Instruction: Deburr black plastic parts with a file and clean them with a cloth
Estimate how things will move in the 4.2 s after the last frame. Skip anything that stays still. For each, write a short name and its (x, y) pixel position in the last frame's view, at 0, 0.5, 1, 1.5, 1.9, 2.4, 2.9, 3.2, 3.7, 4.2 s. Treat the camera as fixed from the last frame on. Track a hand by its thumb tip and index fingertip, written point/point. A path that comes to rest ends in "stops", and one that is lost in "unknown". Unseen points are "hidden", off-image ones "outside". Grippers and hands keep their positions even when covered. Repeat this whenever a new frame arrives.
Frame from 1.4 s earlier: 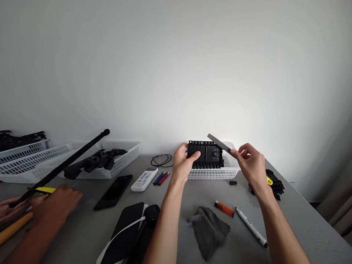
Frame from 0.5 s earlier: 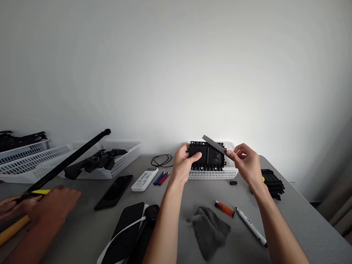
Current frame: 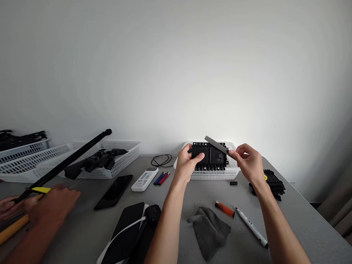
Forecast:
black ribbed plastic part: (209, 156) (215, 160) (212, 157) (215, 160) (219, 168) (211, 162) stops
metal file with yellow-black handle: (234, 155) (237, 153) (238, 154) (242, 154) (242, 157) (239, 154) (224, 161) stops
left hand: (205, 154)/(198, 149) (214, 158)/(207, 152) (209, 155)/(200, 146) (208, 152)/(206, 148) (214, 164)/(213, 155) (211, 159)/(208, 152) (210, 156)/(207, 150) (209, 156)/(204, 151) stops
right hand: (230, 151)/(236, 156) (221, 153)/(232, 152) (230, 150)/(228, 153) (229, 151)/(229, 155) (227, 158)/(228, 161) (235, 148)/(231, 159) (221, 156)/(224, 170) (223, 154)/(224, 168) (220, 155)/(223, 170) (222, 154)/(223, 167)

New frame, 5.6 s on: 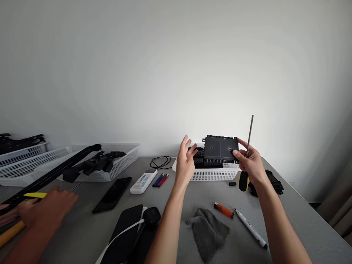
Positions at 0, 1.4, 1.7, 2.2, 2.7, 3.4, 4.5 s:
black ribbed plastic part: (221, 150) (212, 146) (210, 146) (212, 148) (213, 147) (205, 152) (213, 150)
metal file with yellow-black handle: (247, 154) (237, 154) (226, 164) (226, 163) (228, 164) (236, 160) (225, 163)
left hand: (192, 146)/(187, 136) (203, 153)/(199, 142) (202, 152)/(198, 140) (204, 154)/(202, 142) (205, 154)/(202, 142) (196, 149)/(192, 139) (218, 164)/(210, 158)
right hand: (233, 151)/(236, 139) (235, 148)/(232, 163) (218, 158)/(231, 171) (218, 159)/(231, 171) (219, 159)/(233, 171) (227, 157)/(243, 168) (212, 159)/(211, 152)

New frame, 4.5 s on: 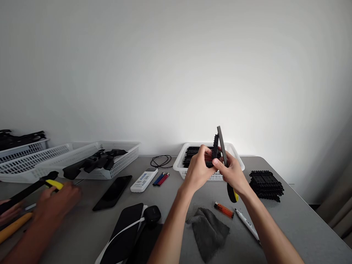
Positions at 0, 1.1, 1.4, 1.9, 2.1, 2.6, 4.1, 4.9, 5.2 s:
black ribbed plastic part: (215, 150) (204, 156) (205, 156) (203, 157) (205, 157) (205, 157) (214, 149) (211, 154) (212, 156)
metal file with yellow-black handle: (226, 163) (231, 165) (231, 163) (230, 164) (230, 164) (230, 164) (238, 156) (236, 165) (237, 164)
left hand: (219, 164)/(212, 158) (198, 155)/(195, 149) (196, 157)/(196, 151) (195, 157)/(194, 151) (196, 157)/(195, 151) (196, 158)/(195, 152) (202, 151)/(199, 140) (203, 156)/(201, 150) (203, 157)/(204, 153)
right hand: (214, 159)/(212, 152) (223, 167)/(221, 150) (226, 157)/(234, 171) (223, 159)/(234, 171) (223, 159)/(233, 170) (223, 158)/(234, 171) (226, 154)/(229, 141) (226, 158)/(241, 170) (227, 157)/(241, 170)

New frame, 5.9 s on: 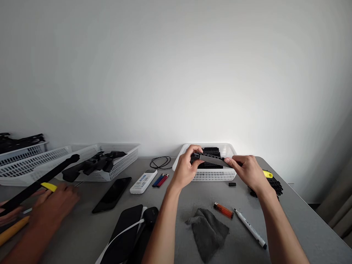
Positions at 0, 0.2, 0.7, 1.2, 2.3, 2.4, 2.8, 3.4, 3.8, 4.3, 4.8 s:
black ribbed plastic part: (209, 158) (209, 157) (208, 157) (205, 156) (195, 156) (197, 156) (208, 172) (204, 193) (203, 190) (200, 188) (197, 188)
metal file with yellow-black handle: (234, 165) (235, 165) (232, 165) (237, 165) (251, 210) (255, 216) (262, 223) (269, 229) stops
gray cloth: (208, 232) (208, 232) (208, 232) (208, 232) (208, 232) (208, 232) (208, 232) (208, 232) (208, 232) (208, 232) (218, 218)
left hand: (201, 158)/(202, 153) (201, 158)/(201, 153) (200, 158)/(200, 153) (199, 158)/(197, 152) (187, 158)/(184, 154) (189, 159)/(185, 157) (197, 159)/(191, 167) (201, 177)/(196, 183) (192, 174)/(198, 171) (188, 177)/(205, 179) (185, 177)/(201, 178)
right hand: (225, 159)/(240, 171) (225, 159)/(240, 171) (225, 159)/(241, 170) (227, 159)/(244, 169) (247, 209)/(244, 200) (252, 214)/(248, 205) (259, 218)/(252, 212) (233, 198)/(229, 192) (211, 193)/(211, 192) (211, 199)/(210, 205) (218, 205)/(210, 200)

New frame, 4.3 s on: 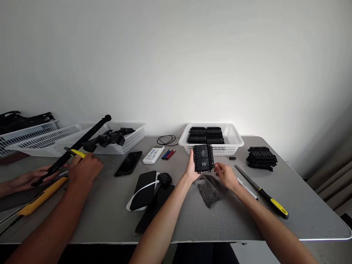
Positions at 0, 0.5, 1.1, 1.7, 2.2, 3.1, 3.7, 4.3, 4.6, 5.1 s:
black ribbed plastic part: (203, 158) (201, 158) (212, 165) (210, 164) (214, 168) (216, 171) (213, 168) (205, 163) stops
gray cloth: (210, 191) (218, 181) (220, 158) (226, 166) (228, 163) (231, 162) (227, 168) (222, 161) (220, 161) (222, 164)
left hand: (192, 149)/(207, 151) (190, 149)/(204, 150) (202, 154)/(218, 157) (200, 154)/(213, 156) (210, 160)/(219, 163) (217, 167)/(222, 169) (211, 166)/(218, 164) (199, 156)/(209, 156) stops
right hand: (213, 166)/(212, 172) (219, 172)/(211, 168) (223, 160)/(220, 151) (228, 155)/(224, 156) (231, 155)/(227, 158) (231, 157)/(234, 151) (226, 161)/(228, 156) (220, 163)/(220, 161) (220, 162)/(219, 164) (223, 158)/(221, 164)

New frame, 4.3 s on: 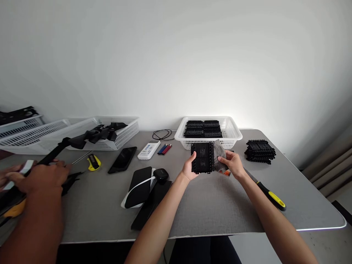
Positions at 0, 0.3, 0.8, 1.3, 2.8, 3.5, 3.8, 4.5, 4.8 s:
black ribbed plastic part: (202, 158) (201, 157) (202, 158) (206, 160) (194, 152) (204, 159) (197, 155) (201, 157) (198, 154)
gray cloth: (219, 155) (218, 156) (220, 158) (227, 156) (219, 166) (207, 150) (204, 162) (206, 148) (205, 163)
left hand: (196, 151)/(206, 150) (194, 150)/(205, 149) (196, 150)/(207, 149) (197, 148)/(212, 150) (182, 144)/(195, 143) (195, 148)/(206, 147) (187, 146)/(201, 146) (191, 147)/(203, 145) (187, 145)/(201, 146)
right hand: (218, 158)/(218, 155) (217, 157)/(216, 158) (221, 152)/(219, 159) (228, 148)/(227, 151) (220, 159)/(212, 154) (212, 160)/(206, 151) (209, 169)/(204, 167) (209, 159)/(204, 151) (210, 168)/(207, 170)

